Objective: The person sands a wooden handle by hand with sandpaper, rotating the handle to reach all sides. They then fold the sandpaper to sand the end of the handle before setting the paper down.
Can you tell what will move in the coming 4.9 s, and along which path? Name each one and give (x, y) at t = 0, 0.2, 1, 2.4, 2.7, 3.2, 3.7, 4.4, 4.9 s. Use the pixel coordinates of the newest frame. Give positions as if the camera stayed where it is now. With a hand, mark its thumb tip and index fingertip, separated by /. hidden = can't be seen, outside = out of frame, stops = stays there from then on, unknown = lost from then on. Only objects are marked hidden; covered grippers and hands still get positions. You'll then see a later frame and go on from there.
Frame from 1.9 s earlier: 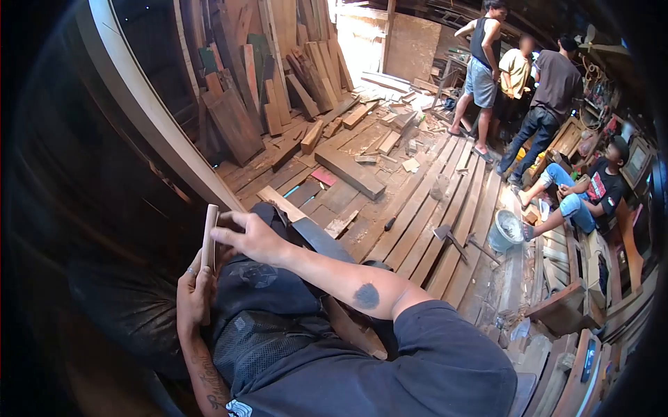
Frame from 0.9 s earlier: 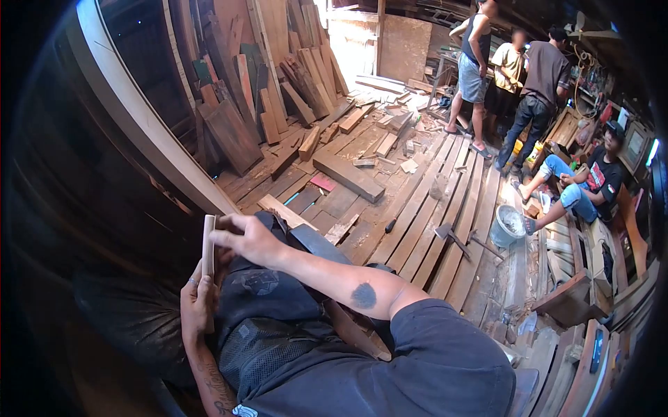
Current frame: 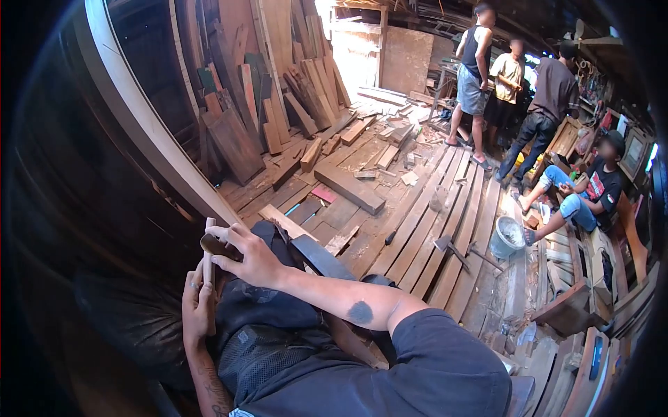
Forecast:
wooden handle: (209, 275) (210, 275) (205, 273) (208, 283) (210, 279) (211, 280) (211, 281) (209, 292) (208, 291)
folded sandpaper: (216, 246) (221, 230) (211, 241) (211, 238) (223, 225) (223, 225) (218, 225) (213, 242) (211, 242)
right hand: (216, 260)/(211, 228) (221, 242)/(218, 214) (215, 253)/(205, 230) (215, 249)/(206, 234) (222, 234)/(214, 219) (224, 236)/(216, 214) (221, 238)/(214, 217) (220, 251)/(207, 228) (218, 249)/(205, 230)

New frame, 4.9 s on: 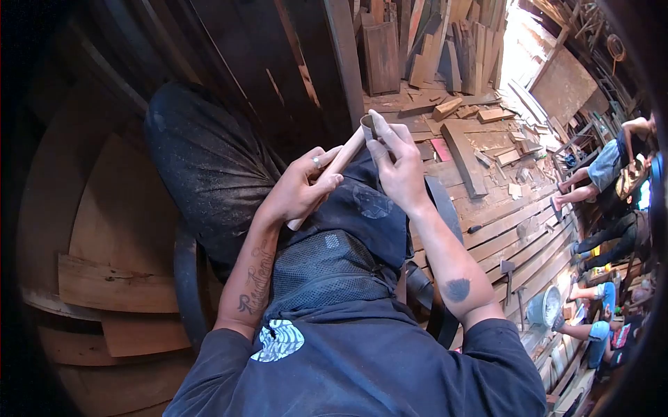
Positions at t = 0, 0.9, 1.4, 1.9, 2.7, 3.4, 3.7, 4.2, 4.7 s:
wooden handle: (329, 175) (335, 171) (330, 151) (329, 139) (312, 139) (320, 146) (315, 142) (312, 142) (318, 144)
folded sandpaper: (369, 128) (383, 115) (388, 129) (351, 153) (339, 153) (338, 149) (335, 150) (337, 152) (333, 145)
left hand: (342, 179)/(345, 150) (344, 178)/(350, 150) (323, 155)/(332, 145) (330, 157)/(325, 133) (325, 155)/(314, 131) (330, 162)/(324, 139) (328, 159)/(322, 135) (315, 148)/(311, 128) (320, 154)/(316, 133)
right hand: (372, 140)/(371, 113) (382, 131)/(385, 98) (386, 132)/(393, 108) (353, 159)/(356, 140) (340, 165)/(343, 140) (342, 163)/(342, 139) (342, 162)/(341, 138) (340, 167)/(339, 139) (338, 158)/(336, 133)

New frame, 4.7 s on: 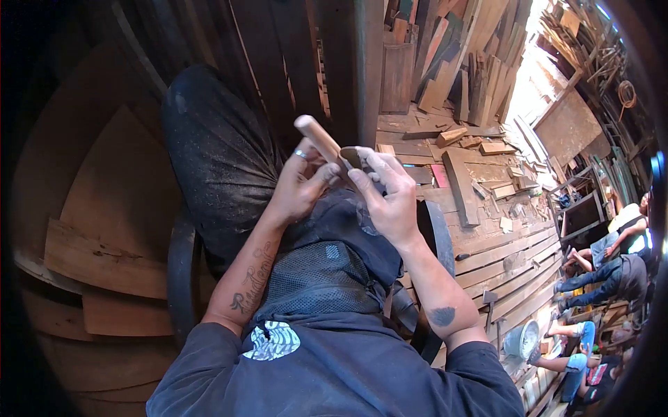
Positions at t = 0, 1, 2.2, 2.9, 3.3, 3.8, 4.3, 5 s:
wooden handle: (335, 155) (334, 157) (338, 157) (332, 153) (325, 150) (316, 145) (319, 145) (313, 146)
left hand: (336, 166)/(335, 145) (336, 162)/(336, 145) (339, 164)/(340, 149) (330, 157)/(331, 142) (323, 150)/(324, 134) (305, 143)/(309, 127) (309, 146)/(311, 125) (296, 139)/(303, 125)
right hand: (354, 172)/(357, 148) (352, 177)/(356, 154) (350, 173)/(353, 148) (348, 175)/(353, 150) (348, 179)/(349, 158) (351, 177)/(351, 158) (349, 172)/(349, 153) (353, 180)/(353, 162)

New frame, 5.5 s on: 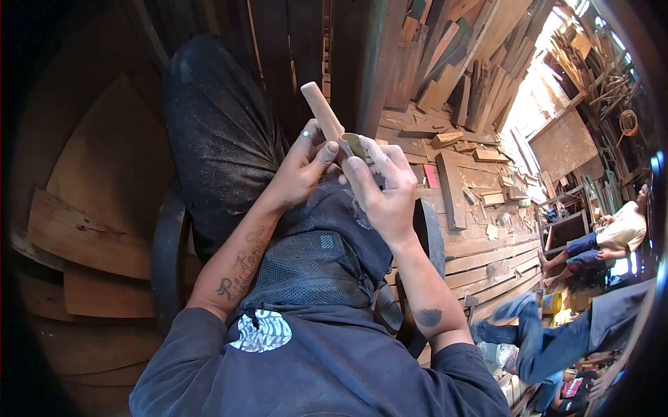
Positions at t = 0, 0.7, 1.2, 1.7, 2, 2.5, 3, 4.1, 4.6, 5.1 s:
wooden handle: (337, 141) (328, 134) (334, 138) (342, 142) (340, 140) (340, 141) (327, 131) (328, 133) (356, 163) (323, 135)
folded sandpaper: (354, 147) (353, 155) (358, 151) (357, 147) (357, 144) (354, 147) (351, 157) (351, 158) (371, 140) (356, 167)
left hand: (330, 135)/(333, 124) (329, 133)/(334, 124) (331, 138)/(336, 126) (335, 141)/(340, 130) (337, 141)/(341, 125) (341, 146)/(346, 132) (328, 136)/(334, 119) (323, 131)/(337, 126) (351, 158)/(360, 152) (327, 137)/(308, 98)
right hand: (353, 163)/(359, 139) (353, 170)/(358, 145) (356, 166)/(365, 138) (351, 166)/(362, 137) (352, 165)/(364, 135) (348, 167)/(360, 135) (345, 172)/(358, 140) (349, 171)/(359, 146) (365, 155)/(376, 131) (357, 184)/(355, 162)

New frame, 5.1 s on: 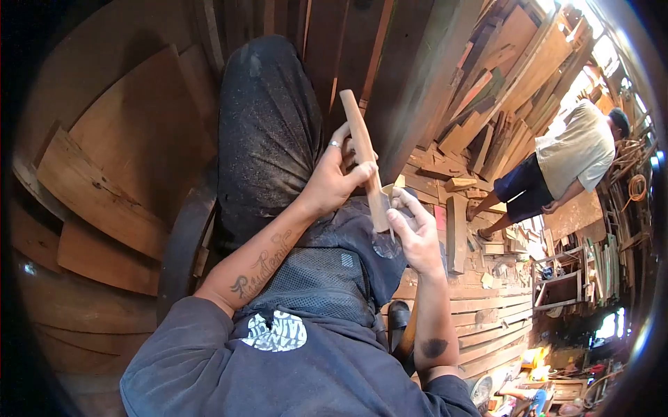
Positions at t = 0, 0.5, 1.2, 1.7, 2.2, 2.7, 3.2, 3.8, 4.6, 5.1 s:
wooden handle: (366, 162) (371, 149) (373, 149) (383, 158) (380, 158) (387, 174) (381, 165) (382, 167) (378, 166) (375, 158)
folded sandpaper: (389, 197) (392, 195) (390, 190) (395, 183) (396, 185) (403, 180) (399, 184) (403, 179) (400, 187) (393, 190)
left hand: (371, 165)/(359, 123) (381, 173)/(375, 156) (383, 176)/(385, 164) (386, 180)/(387, 171) (386, 179)/(387, 169) (386, 190)/(391, 178) (387, 184)/(389, 174) (385, 182)/(389, 167) (384, 180)/(387, 171) (376, 172)/(380, 168)
right hand: (388, 213)/(388, 192) (390, 208)/(399, 183) (389, 202)/(396, 183) (393, 197)/(400, 178) (392, 199)/(398, 180) (396, 194)/(404, 175) (392, 200)/(401, 179) (400, 196)/(410, 176) (395, 201)/(405, 183) (393, 204)/(399, 190)

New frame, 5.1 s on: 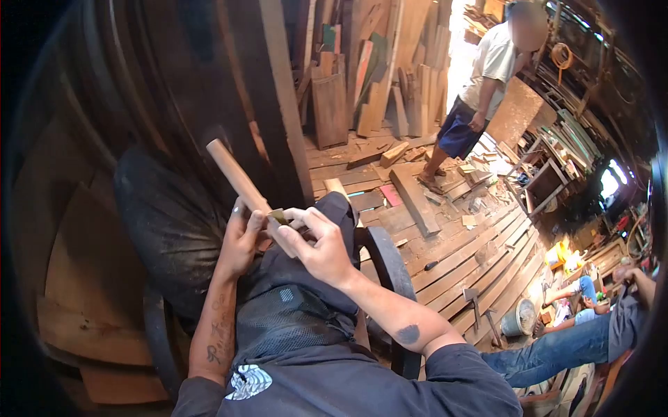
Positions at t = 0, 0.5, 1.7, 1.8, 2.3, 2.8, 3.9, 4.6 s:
wooden handle: (254, 198) (263, 198) (264, 205) (260, 204) (266, 206) (263, 204) (276, 209) (270, 210)
folded sandpaper: (278, 218) (282, 208) (271, 230) (265, 242) (263, 218) (262, 223) (284, 225) (271, 234)
left hand: (258, 210)/(265, 202) (269, 213)/(274, 207) (253, 204)/(273, 205) (247, 203)/(269, 202) (251, 203)/(273, 200) (252, 205)/(273, 201) (265, 213)/(282, 207) (264, 213)/(271, 189)
right hand: (284, 230)/(284, 214) (285, 218)/(284, 204) (276, 232)/(277, 233) (268, 248)/(270, 243) (272, 237)/(270, 227) (270, 240)/(273, 227) (276, 233)/(287, 217) (271, 246)/(274, 225)

